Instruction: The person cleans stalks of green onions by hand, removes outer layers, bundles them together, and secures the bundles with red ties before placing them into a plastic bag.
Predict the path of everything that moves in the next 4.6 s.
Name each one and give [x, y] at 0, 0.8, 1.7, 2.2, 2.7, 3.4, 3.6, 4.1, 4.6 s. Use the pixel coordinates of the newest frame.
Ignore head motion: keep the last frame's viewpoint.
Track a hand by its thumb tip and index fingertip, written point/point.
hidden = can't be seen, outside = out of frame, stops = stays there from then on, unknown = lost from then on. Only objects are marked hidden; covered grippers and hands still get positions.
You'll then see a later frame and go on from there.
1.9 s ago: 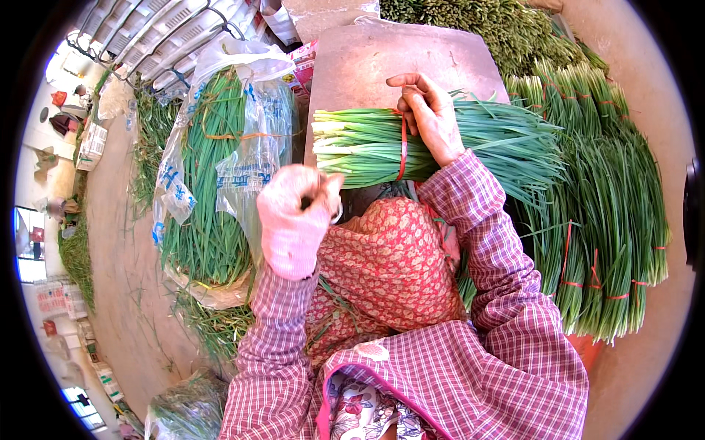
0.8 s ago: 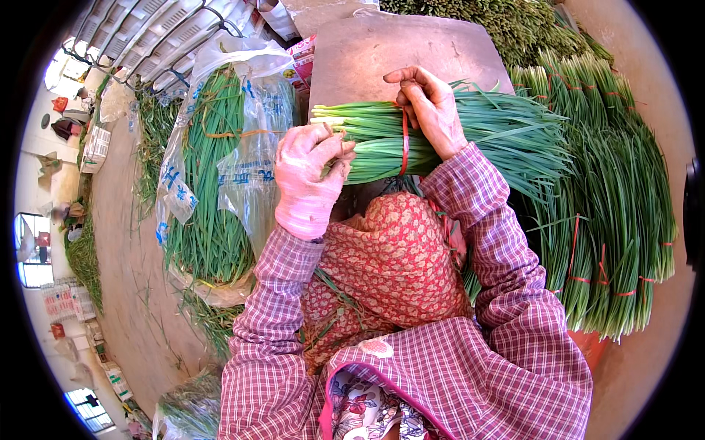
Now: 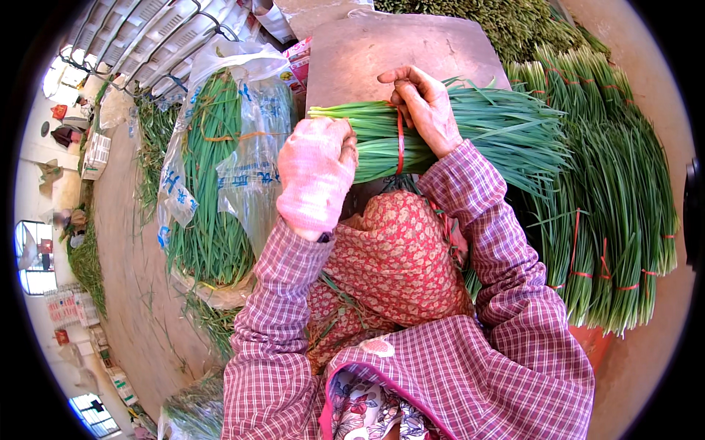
left hand: [351, 142]/[346, 135] [360, 133]/[358, 125] [357, 136]/[352, 127] [347, 136]/[348, 124] [360, 133]/[359, 126] [322, 156]/[320, 145] [354, 139]/[351, 124] [364, 131]/[363, 123] [353, 263]/[345, 240]

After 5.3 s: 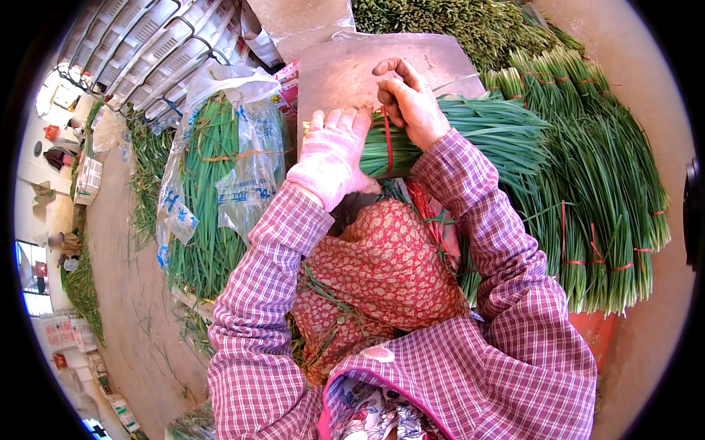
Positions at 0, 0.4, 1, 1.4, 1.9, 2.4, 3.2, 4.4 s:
tied bundle of green onions: [424, 136] [427, 129] [436, 126] [430, 124] [432, 126] [435, 127] [436, 122] [436, 136]
red tie: [388, 139] [386, 131] [385, 123] [382, 124] [383, 126] [386, 122] [378, 133] [394, 139]
left hand: [369, 183]/[360, 104] [372, 170]/[359, 104] [364, 160]/[359, 102] [364, 164]/[358, 95] [363, 164]/[359, 102] [369, 162]/[364, 105] [375, 106]/[367, 101] [400, 169]/[372, 109]
right hand: [381, 81]/[374, 73] [378, 75]/[371, 69] [423, 150]/[430, 138] [421, 162]/[428, 158] [434, 168]/[440, 164] [379, 91]/[386, 91] [376, 88]/[375, 89] [375, 80]/[375, 86]

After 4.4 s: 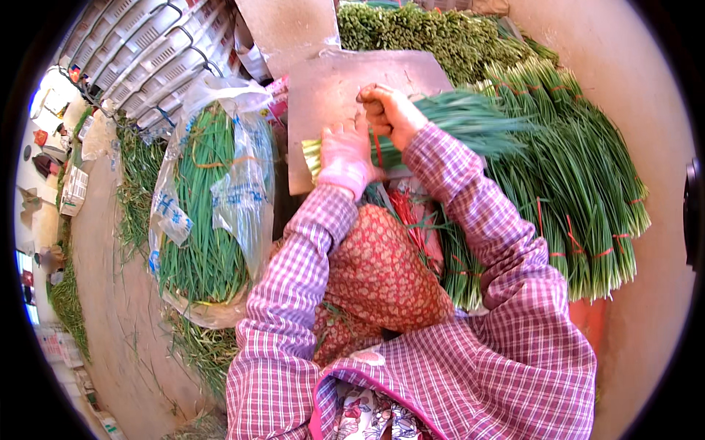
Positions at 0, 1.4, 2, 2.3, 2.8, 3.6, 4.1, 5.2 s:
tied bundle of green onions: [413, 134] [450, 121] [592, 135] [656, 165] [617, 190] [606, 188] [606, 188] hidden
red tie: [377, 145] [394, 153] [565, 188] [634, 202] hidden hidden hidden hidden
left hand: [383, 175]/[356, 120] [391, 161]/[385, 125] [556, 225]/[558, 156] [538, 232]/[542, 205] [550, 421]/[576, 405] [379, 313]/[381, 288] [248, 316]/[242, 302] [196, 255]/[188, 238]
right hand: [360, 92]/[359, 97] [431, 166]/[421, 154] [585, 175]/[607, 139] [648, 182]/[675, 171] [616, 222]/[627, 211] [409, 196]/[413, 197] [412, 191]/[418, 195] [393, 104]/[397, 93]

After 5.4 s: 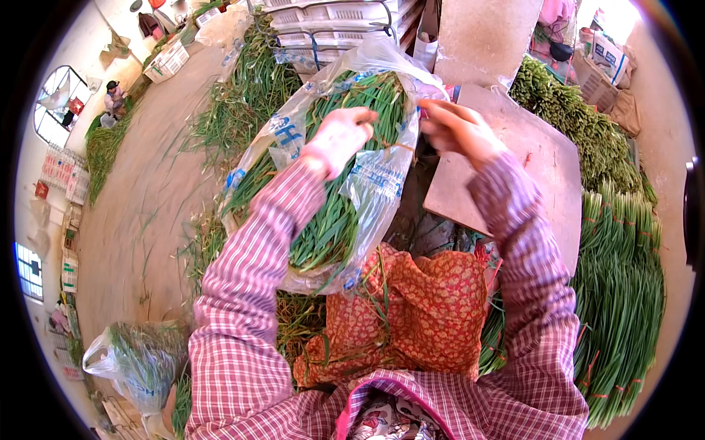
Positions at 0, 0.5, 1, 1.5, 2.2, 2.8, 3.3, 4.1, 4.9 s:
clear plastic bag with blue print: [342, 176] [372, 151] [394, 151] [392, 144] [366, 149] [375, 142] [369, 152] [319, 206] [319, 206]
handful of green onions: hidden hidden [376, 120] [344, 133] [365, 127] [375, 125] [336, 157] [294, 162] [269, 203]
loose bunch of untrimmed green onions: [336, 187] [336, 187] [344, 118] [347, 155] [358, 145] [376, 134] [338, 173] [308, 180] [309, 214]
left hand: [369, 129]/[374, 122] [363, 70]/[356, 68] [409, 122]/[391, 91] [361, 82]/[350, 69] [391, 76]/[366, 78] [384, 94]/[364, 95] [357, 107]/[352, 95] [293, 158]/[282, 112] [325, 190]/[305, 145]
right hand: [436, 107]/[427, 104] [453, 17]/[446, 18] [450, 7]/[449, 15] [458, 18]/[453, 20] [457, 12]/[448, 8] [464, 23]/[452, 16] [479, 25]/[469, 20] [365, 108]/[402, 65] [318, 174]/[299, 135]

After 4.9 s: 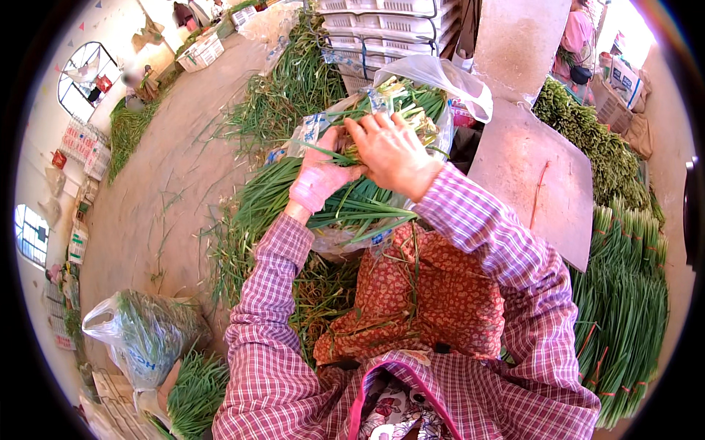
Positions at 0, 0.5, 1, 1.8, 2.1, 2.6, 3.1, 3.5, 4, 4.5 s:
handful of green onions: [314, 176] [302, 173] [244, 60] [238, 199] [209, 232] [150, 306] [202, 294] [193, 290] [202, 260] [220, 253]
loose bunch of untrimmed green onions: [347, 192] [332, 186] [334, 153] [341, 191] [341, 191] [313, 186] [316, 203] stops
clump of dry onion peelings: hidden hidden [364, 74] [313, 144] [255, 163] [164, 266] [226, 241] [321, 168] hidden hidden
left hand: [365, 170]/[350, 130] [384, 213]/[380, 183] [382, 205]/[375, 175] [260, 200]/[248, 158] [223, 244]/[223, 219] [159, 307]/[161, 289] [220, 312]/[218, 292] [203, 303]/[196, 286] [216, 276]/[191, 259] [232, 272]/[201, 258]
right hand: [362, 153]/[349, 117] [360, 139]/[358, 131] [353, 18]/[361, 6] [283, 138]/[244, 103] [314, 125]/[298, 92] [331, 165]/[328, 136] [234, 274]/[224, 252] [317, 152]/[329, 175] [271, 286]/[256, 239] [287, 293]/[266, 251]

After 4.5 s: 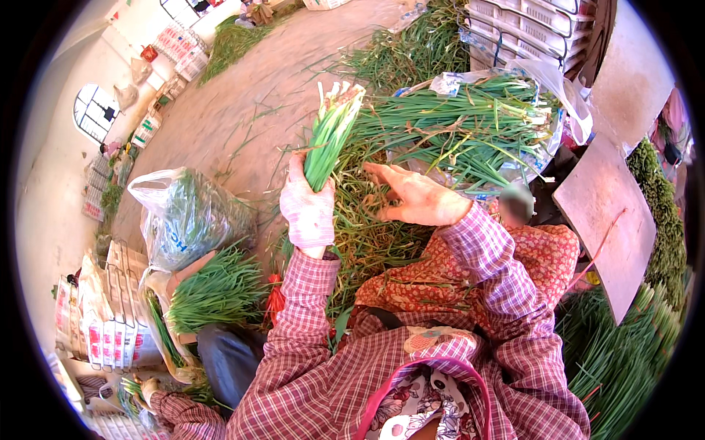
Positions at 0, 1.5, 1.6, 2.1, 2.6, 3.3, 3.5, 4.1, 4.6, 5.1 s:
handful of green onions: [324, 154] [336, 201] [334, 201] [337, 208] [335, 212] [323, 217] [328, 218] [313, 242] [324, 245] [301, 246]
left hand: [326, 176]/[303, 151] [346, 233]/[339, 213] [347, 232]/[339, 206] [337, 242]/[333, 214] [336, 244]/[331, 219] [326, 246]/[326, 243] [330, 245]/[332, 243] [314, 267]/[315, 264] [322, 267]/[323, 266] [301, 259]/[298, 256]
right hand: [375, 212]/[370, 169] [355, 160]/[375, 132] [350, 166]/[371, 140] [409, 118]/[413, 118] [352, 165]/[360, 154] [338, 186]/[354, 142] [358, 166]/[367, 156] [367, 161]/[379, 139] [367, 159]/[374, 166] [366, 230]/[356, 217]

